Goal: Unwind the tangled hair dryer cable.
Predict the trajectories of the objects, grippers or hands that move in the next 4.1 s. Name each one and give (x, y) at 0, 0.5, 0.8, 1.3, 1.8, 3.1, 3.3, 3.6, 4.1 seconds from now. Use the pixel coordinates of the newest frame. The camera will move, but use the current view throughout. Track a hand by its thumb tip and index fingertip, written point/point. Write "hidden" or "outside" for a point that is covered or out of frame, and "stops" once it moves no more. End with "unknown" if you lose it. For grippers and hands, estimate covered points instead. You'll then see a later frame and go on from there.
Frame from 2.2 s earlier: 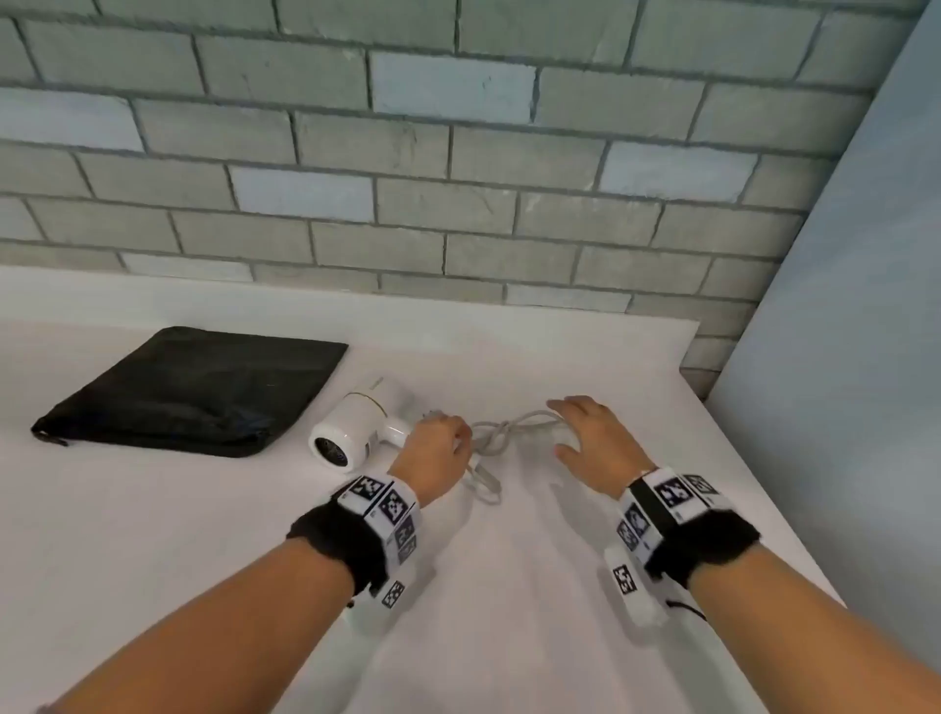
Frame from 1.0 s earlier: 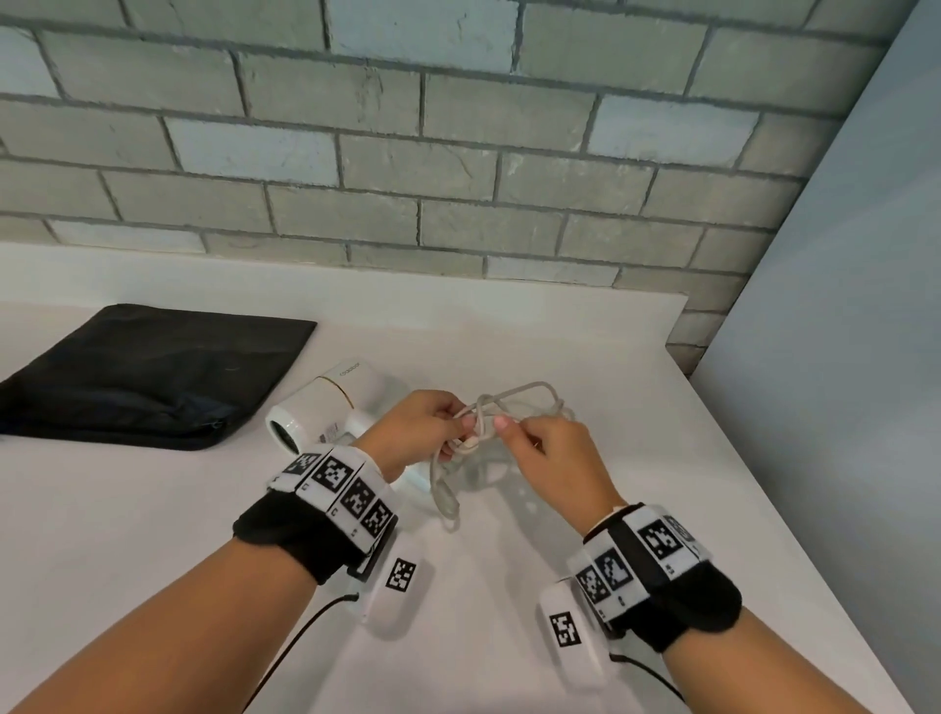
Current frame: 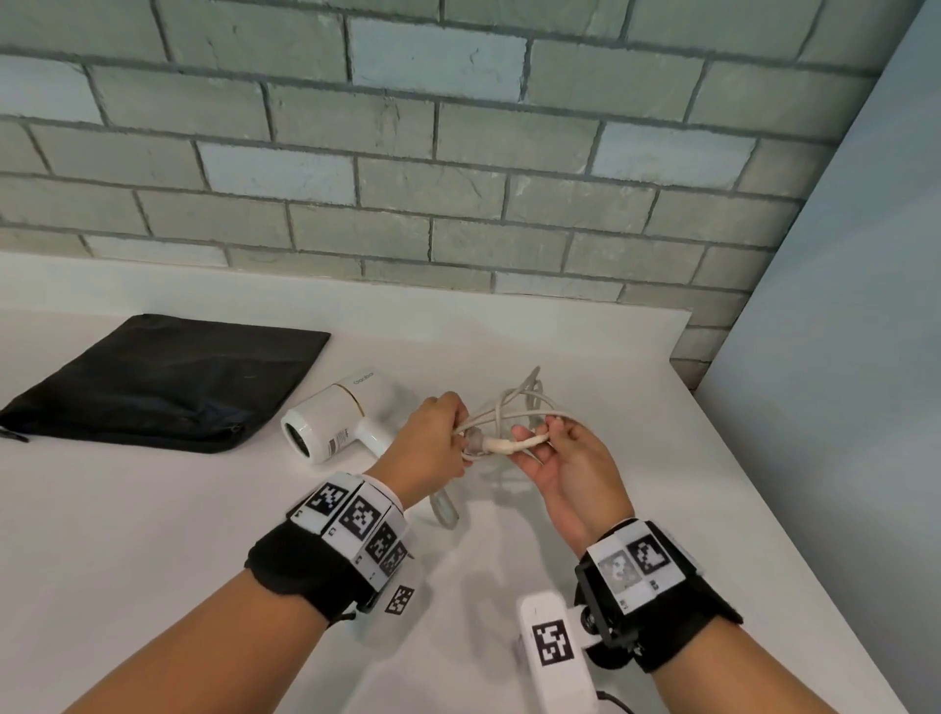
light grey hair dryer cable with plug: (507, 420) (492, 422) (482, 450) (504, 442) (482, 452) (545, 359) (515, 349) (504, 376) (510, 389)
left hand: (461, 439)/(467, 426) (453, 418)/(466, 413) (450, 397)/(464, 406) (448, 375)/(464, 376) (431, 345)/(435, 364) (457, 438)/(469, 444) (429, 283)/(428, 291) (451, 311)/(461, 338) (485, 331)/(497, 340)
right hand: (551, 417)/(541, 421) (544, 432)/(527, 435) (532, 451)/(531, 483) (537, 393)/(522, 404) (518, 502)/(509, 500) (541, 359)/(549, 332) (540, 386)/(521, 363) (569, 401)/(509, 356) (519, 345)/(511, 342)

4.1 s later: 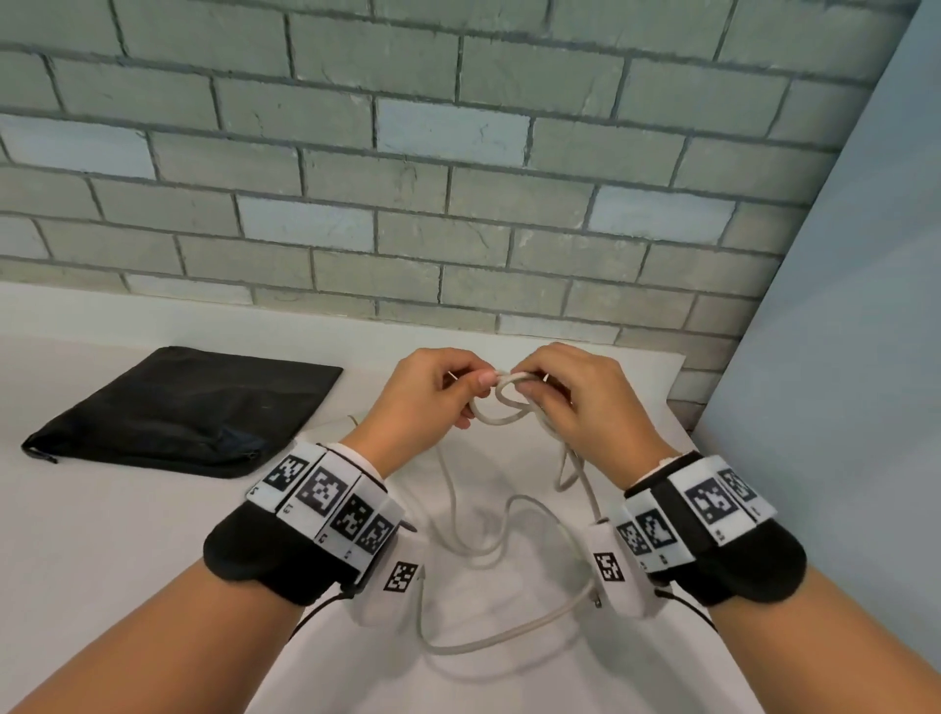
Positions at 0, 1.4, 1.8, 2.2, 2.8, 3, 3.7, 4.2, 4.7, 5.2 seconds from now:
light grey hair dryer cable with plug: (512, 420) (540, 407) (535, 394) (506, 407) (506, 423) (501, 423) (505, 443) (509, 445) (513, 444) (533, 446)
left hand: (490, 367)/(501, 376) (493, 340)/(495, 370) (479, 325)/(486, 357) (460, 327)/(465, 361) (464, 341)/(468, 372) (446, 345)/(451, 376) (440, 345)/(453, 374) (526, 393)/(473, 381) (495, 406)/(484, 406) (501, 381)/(504, 398)
right hand: (520, 380)/(513, 377) (589, 370)/(577, 297) (577, 310)/(575, 330) (664, 367)/(659, 330) (523, 380)/(515, 381) (559, 352)/(547, 366) (523, 400)/(516, 387) (523, 396)/(546, 414) (544, 373)/(562, 407) (564, 380)/(571, 397)

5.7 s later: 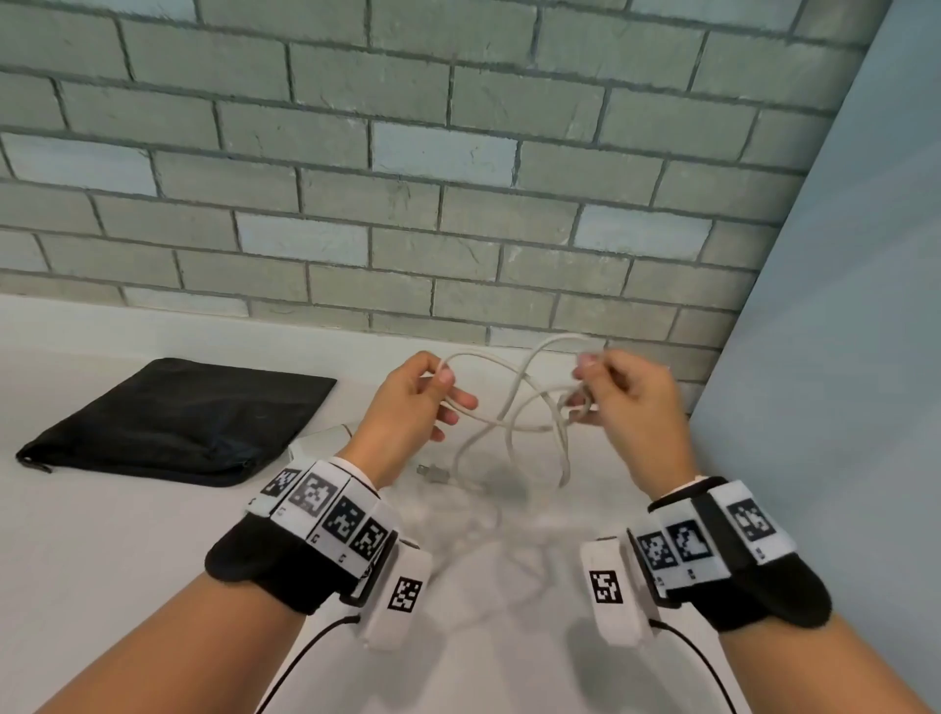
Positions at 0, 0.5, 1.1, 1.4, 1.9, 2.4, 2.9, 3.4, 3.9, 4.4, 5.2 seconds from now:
light grey hair dryer cable with plug: (518, 415) (515, 407) (523, 433) (511, 458) (516, 434) (498, 394) (484, 410) (513, 418) (518, 413) (518, 418) (522, 444)
left hand: (448, 368)/(453, 385) (398, 370)/(408, 388) (438, 354)/(446, 380) (438, 358)/(446, 384) (391, 371)/(402, 388) (346, 300)/(356, 325) (375, 254)/(372, 280) (468, 272)/(453, 306) (336, 350)/(340, 384) (460, 366)/(474, 398) (473, 351)/(482, 382)
right hand: (584, 356)/(571, 377) (645, 378)/(640, 380) (555, 355)/(526, 295) (510, 421)/(518, 420) (748, 300)/(730, 306) (668, 430)/(659, 415) (634, 430)/(623, 432) (503, 422)/(523, 429) (579, 386)/(567, 391) (552, 436)/(584, 406) (584, 292)/(572, 312)

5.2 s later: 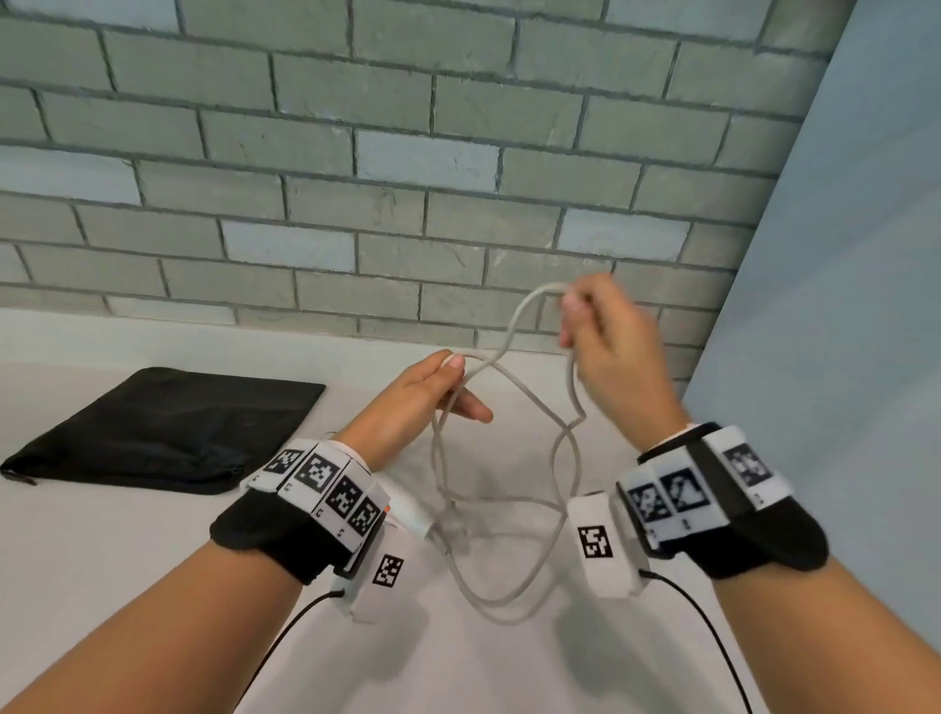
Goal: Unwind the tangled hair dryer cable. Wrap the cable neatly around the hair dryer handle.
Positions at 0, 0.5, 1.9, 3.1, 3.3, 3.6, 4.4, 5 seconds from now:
white hair dryer: (394, 501) (394, 501) (394, 501) (394, 501) (394, 501) (394, 501) (394, 501) (359, 494)
light grey hair dryer cable with plug: (507, 442) (515, 455) (487, 447) (492, 480) (488, 473) (483, 452) (543, 480) (458, 446)
left hand: (458, 352)/(467, 383) (455, 343)/(452, 374) (478, 292)/(467, 271) (454, 275)/(426, 331) (464, 252)/(440, 314) (472, 402)/(468, 435) (474, 488)/(464, 501) (375, 311)/(377, 338)
right hand: (562, 293)/(551, 313) (580, 370)/(566, 289) (542, 364)/(524, 371) (563, 494)/(565, 438) (495, 464)/(482, 466) (611, 277)/(594, 300) (637, 276)/(627, 290) (557, 428)/(543, 410)

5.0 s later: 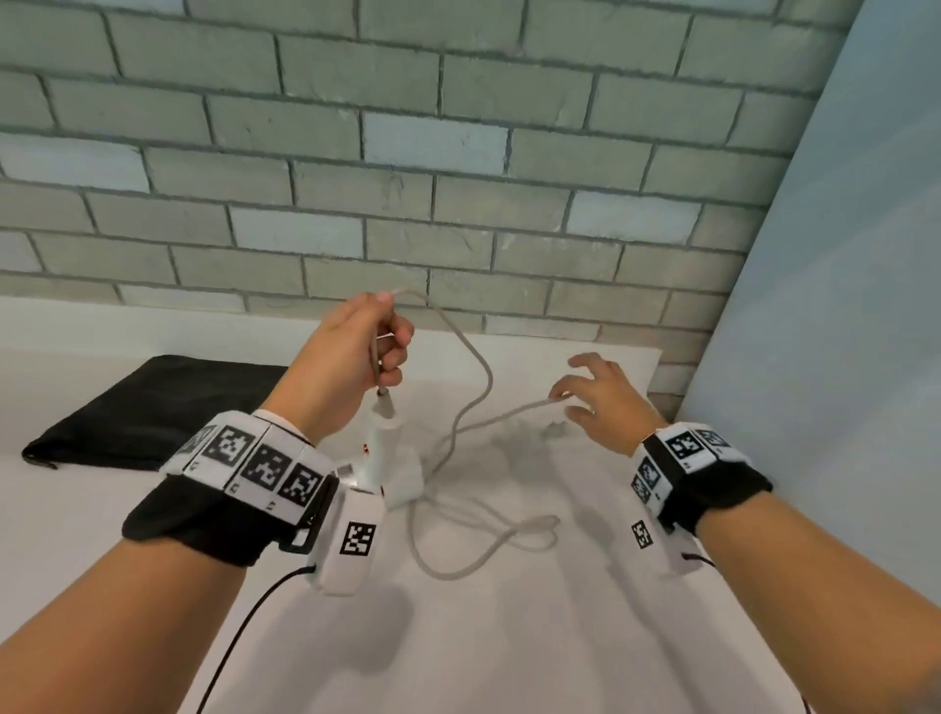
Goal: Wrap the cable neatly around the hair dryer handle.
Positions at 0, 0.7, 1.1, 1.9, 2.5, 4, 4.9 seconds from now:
white hair dryer: (385, 464) (412, 560) (401, 545) (348, 511) (385, 523) (360, 516) (342, 524)
light grey hair dryer cable with plug: (470, 427) (454, 446) (477, 428) (455, 386) (462, 381) (449, 352) (417, 405)
left hand: (389, 293)/(392, 318) (444, 331)/(458, 272) (406, 299)/(407, 241) (402, 305)/(423, 264) (472, 364)/(513, 383) (449, 350)/(485, 375) (330, 282)/(372, 273)
right hand: (567, 410)/(554, 393) (456, 385)/(446, 397) (499, 394)/(480, 393) (500, 401)/(488, 402) (483, 259)/(505, 293) (468, 258)/(493, 260) (491, 492)/(485, 505)

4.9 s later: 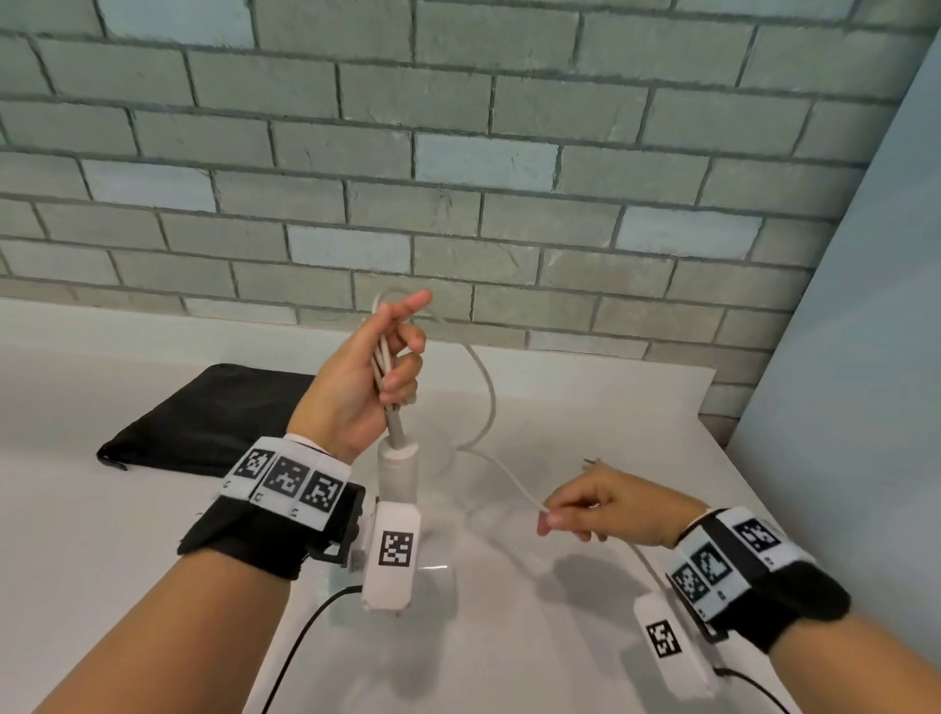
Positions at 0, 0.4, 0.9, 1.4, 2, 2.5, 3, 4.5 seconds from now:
white hair dryer: (404, 552) (392, 539) (404, 569) (404, 592) (409, 549) (478, 616) (479, 609) (468, 580)
light grey hair dryer cable with plug: (470, 427) (458, 399) (423, 396) (424, 376) (431, 359) (483, 387) (464, 393) (506, 394)
left hand: (389, 302)/(430, 295) (405, 315)/(450, 314) (452, 338)/(504, 318) (451, 324)/(457, 271) (481, 334)/(492, 290) (537, 370)/(588, 373) (499, 328)/(522, 306) (498, 353)/(487, 379)
right hand: (542, 519)/(536, 532) (585, 488)/(566, 434) (427, 372)/(402, 397) (450, 440)/(432, 439) (499, 426)/(480, 417) (506, 306)/(502, 320) (479, 481)/(450, 428) (539, 360)/(527, 369)

